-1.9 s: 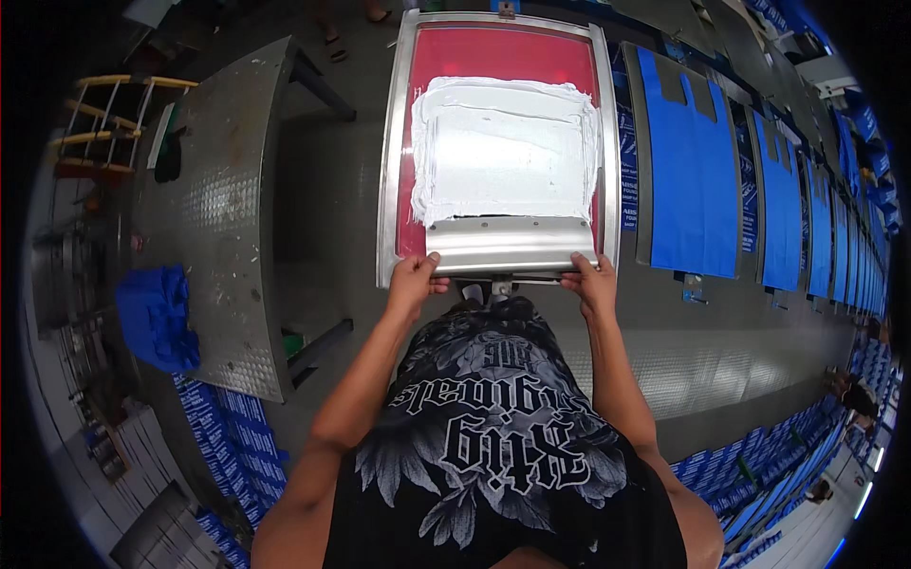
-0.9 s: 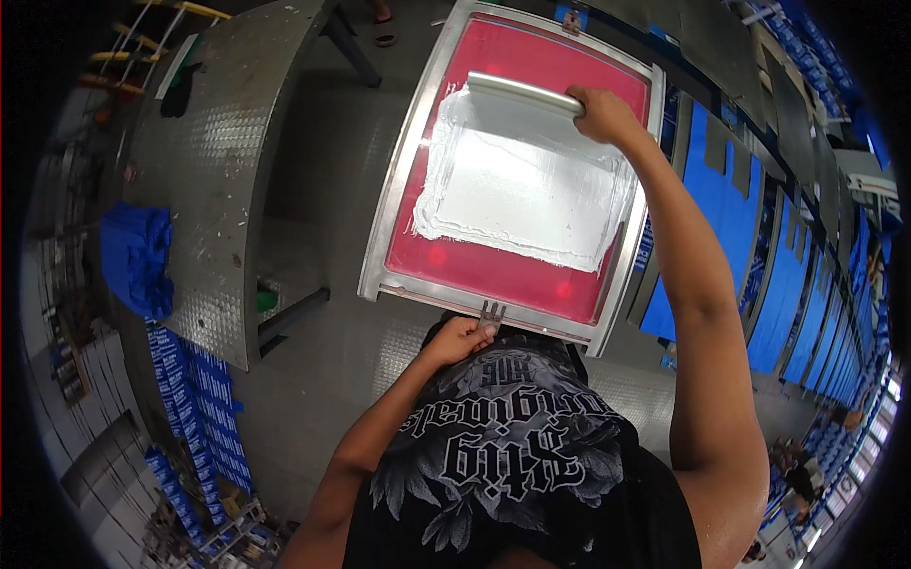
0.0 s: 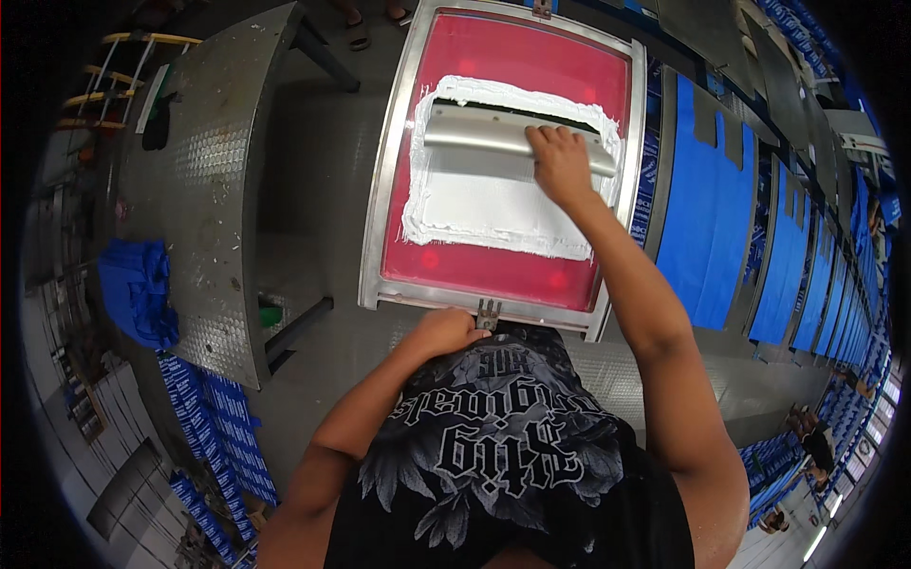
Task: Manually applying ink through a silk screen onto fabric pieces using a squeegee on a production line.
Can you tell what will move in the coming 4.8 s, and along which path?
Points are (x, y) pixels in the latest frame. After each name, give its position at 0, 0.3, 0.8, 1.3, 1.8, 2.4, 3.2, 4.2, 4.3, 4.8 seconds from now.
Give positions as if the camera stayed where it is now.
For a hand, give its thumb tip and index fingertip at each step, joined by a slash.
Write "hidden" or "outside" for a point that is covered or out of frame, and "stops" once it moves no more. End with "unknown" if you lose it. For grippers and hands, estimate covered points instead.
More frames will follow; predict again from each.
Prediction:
metal squeegee: (518, 137) (506, 108) (506, 262) (517, 160) (507, 190) (521, 134) (524, 88) (496, 264) (495, 259) (496, 193)
left hand: (485, 336)/(463, 338) (445, 101)/(445, 67) (431, 263)/(434, 246) (444, 159)/(447, 141) (430, 193)/(437, 174) (458, 126)/(453, 110) (456, 84)/(444, 51) (494, 322)/(488, 343) (491, 318)/(485, 340) (343, 205)/(334, 199)
right hand: (547, 155)/(533, 134) (581, 114)/(573, 93) (587, 285)/(576, 260) (597, 180)/(584, 162) (595, 219)/(577, 194) (604, 162)/(590, 139) (610, 115)/(599, 92) (553, 289)/(543, 266) (557, 281)/(550, 257) (575, 217)/(579, 203)

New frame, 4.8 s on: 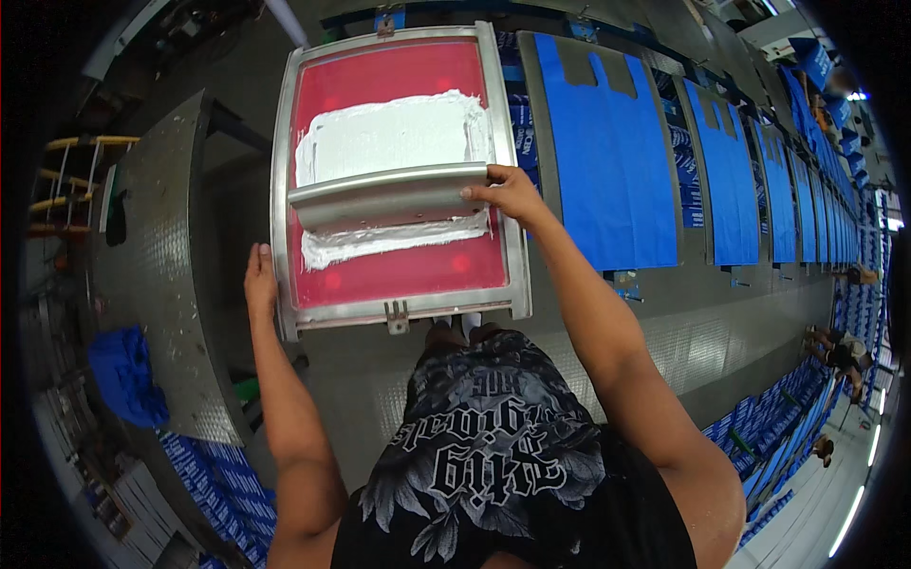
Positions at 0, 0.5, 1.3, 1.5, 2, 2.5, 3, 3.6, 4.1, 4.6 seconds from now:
aluminium silk screen frame with red mesh: (396, 171) (569, 174) (594, 187) (592, 180) stops
metal squeegee: (390, 199) (601, 212) (611, 201) (609, 194) (616, 220) (615, 150) (621, 225) (612, 166) (615, 191) (598, 105)
left hand: (270, 244)/(266, 242) (461, 236)/(446, 221) (511, 236)/(493, 231) (508, 218)/(492, 213) (543, 233)/(518, 208) (560, 158)/(561, 141) (567, 230)/(573, 208) (569, 173)/(561, 155) (571, 196)/(567, 176) (607, 229)/(587, 228)
right hand: (468, 199)/(473, 187) (668, 229)/(665, 212) (676, 209)/(672, 197) (671, 206)/(666, 195) (677, 229)/(673, 215) (666, 165)/(655, 152) (670, 228)/(659, 213) (666, 182)/(653, 168) (669, 205)/(656, 190) (663, 125)/(650, 107)

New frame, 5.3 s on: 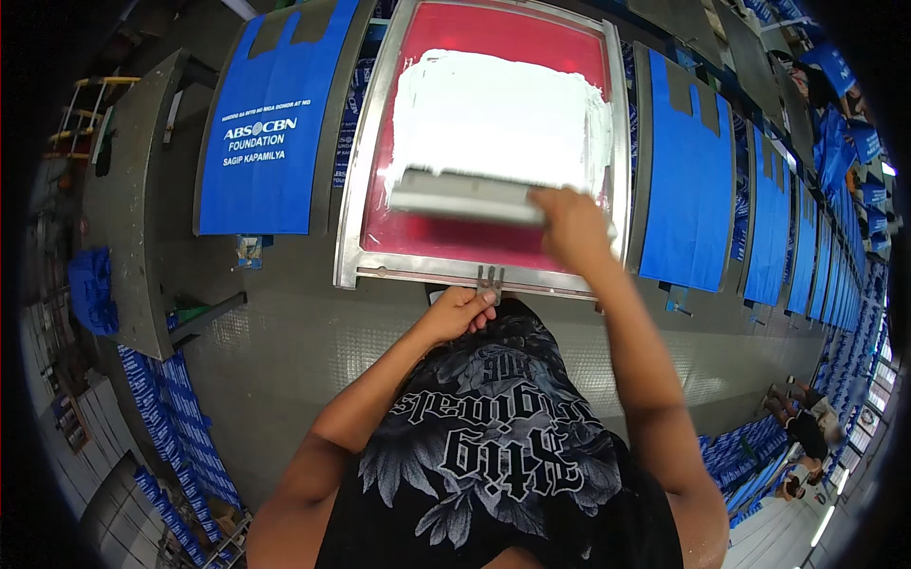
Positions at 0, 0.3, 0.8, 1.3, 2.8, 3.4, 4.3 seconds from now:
aluminium silk screen frame with red mesh: (494, 131) (491, 134) (490, 135) (666, 194) (675, 191) stops
metal squeegee: (491, 201) (498, 210) (501, 160) (686, 234) (704, 172) (696, 191) (696, 268)
left hand: (493, 292)/(490, 318) (482, 289)/(474, 314) (345, 177)/(335, 172) (590, 219)/(572, 207) (666, 164)/(670, 148) (660, 182)/(657, 165) (653, 256)/(664, 242)
right hand: (555, 218)/(536, 193) (570, 229)/(566, 200) (584, 180)/(581, 169) (736, 255)/(733, 243) (736, 199)/(730, 185) (731, 212)/(724, 197) (729, 276)/(723, 259)

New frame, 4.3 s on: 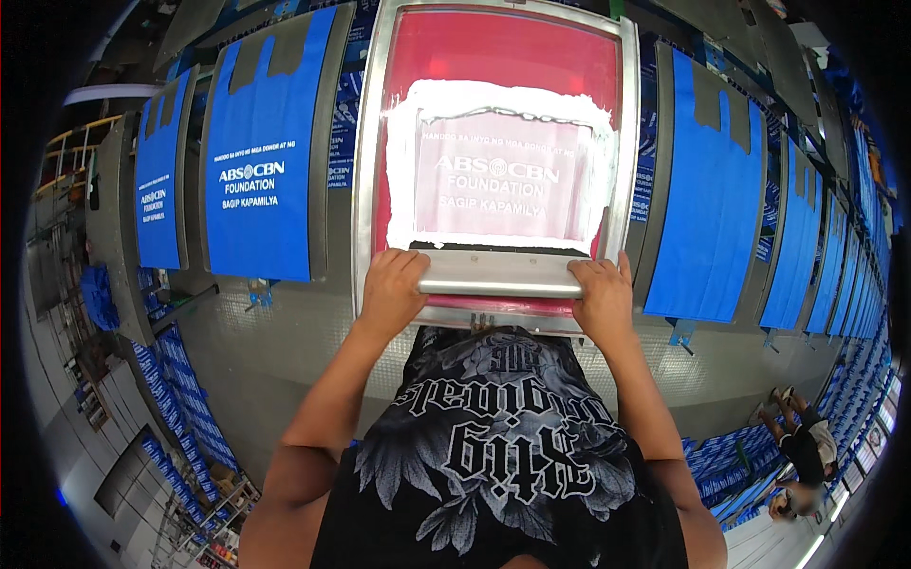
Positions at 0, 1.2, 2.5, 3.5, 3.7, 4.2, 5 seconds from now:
aluminium silk screen frame with red mesh: (500, 162) (491, 160) (657, 208) (692, 216) (694, 212) (705, 215) (705, 215)
metal squeegee: (501, 273) (493, 123) (669, 252) (699, 236) (701, 247) (727, 221) (722, 187)
left hand: (413, 264)/(427, 245) (491, 339)/(489, 357) (532, 255)/(514, 236) (611, 236)/(592, 222) (613, 243)/(590, 223) (685, 212)/(691, 194) (681, 189)/(675, 169)
right hand: (591, 280)/(576, 255) (569, 154)/(544, 126) (731, 281)/(731, 265) (751, 261)/(750, 246) (749, 271)/(749, 255) (762, 242)/(758, 222) (759, 218)/(751, 199)

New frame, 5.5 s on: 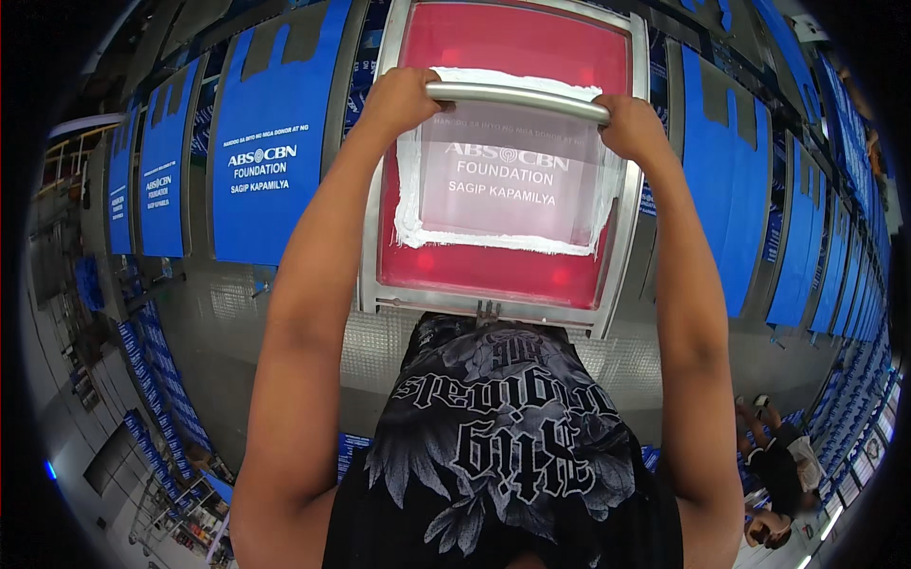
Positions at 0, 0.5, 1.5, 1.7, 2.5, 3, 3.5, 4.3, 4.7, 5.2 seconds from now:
aluminium silk screen frame with red mesh: (508, 154) (508, 154) (497, 150) (502, 149) (507, 162) (681, 209) (678, 204) stops
metal squeegee: (518, 102) (518, 124) (499, 145) (499, 272) (512, 188) (688, 243) (689, 220) (700, 275) (693, 242) (706, 167)
left hand: (441, 120)/(434, 100) (446, 129)/(439, 109) (497, 329)/(494, 349) (498, 323)/(493, 345) (359, 213)/(359, 204) (580, 242)/(565, 223) (588, 221)/(571, 209) (660, 266)/(667, 247) (640, 249)/(655, 230) (671, 161)/(657, 140)
right hand: (609, 142)/(594, 122) (608, 151)/(596, 131) (578, 170)/(550, 142) (553, 291)/(536, 264) (605, 207)/(606, 196) (741, 272)/(741, 257) (741, 244)/(740, 230) (739, 287)/(734, 272) (731, 263)/(730, 246) (749, 196)/(742, 178)

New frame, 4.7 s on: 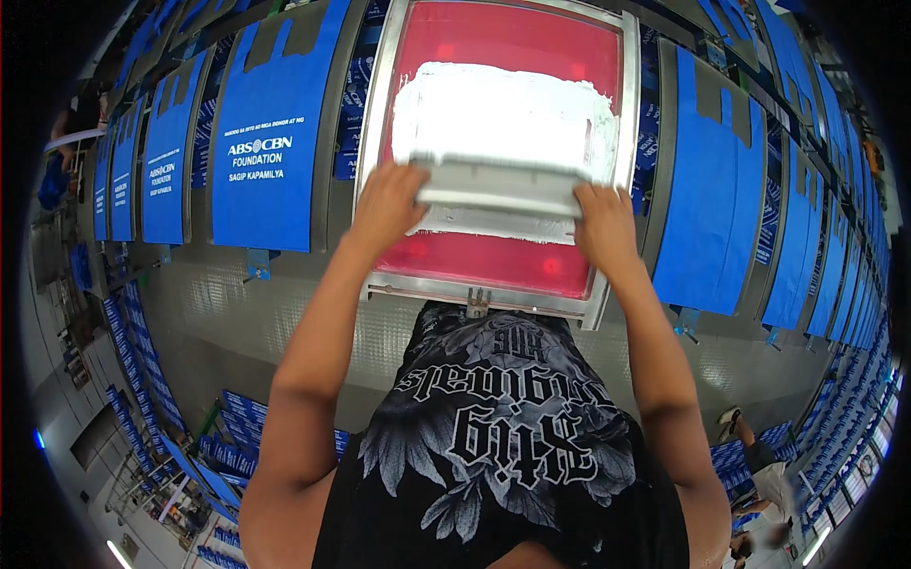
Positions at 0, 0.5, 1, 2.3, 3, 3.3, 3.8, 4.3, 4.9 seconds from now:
aluminium silk screen frame with red mesh: (504, 142) (504, 142) (504, 142) (502, 149) (489, 141) (497, 151) (519, 146) (527, 151) (519, 170)
metal squeegee: (500, 189) (511, 93) (515, 94) (505, 63) (489, 225) (505, 184) (532, 190) (538, 180) (530, 186)
left hand: (417, 205)/(425, 179) (448, 98)/(431, 80) (448, 96)/(440, 76) (485, 323)/(481, 337) (481, 303)/(473, 324) (410, 239)/(399, 246) (387, 216)/(383, 201) (395, 200)/(389, 188) (395, 198)/(390, 191)
right hand: (590, 218)/(579, 193) (604, 121)/(589, 100) (606, 122)/(591, 102) (575, 75)/(556, 52) (573, 246)/(571, 217) (595, 212)/(596, 194) (626, 218)/(628, 199) (623, 206)/(628, 189) (611, 211)/(615, 193)

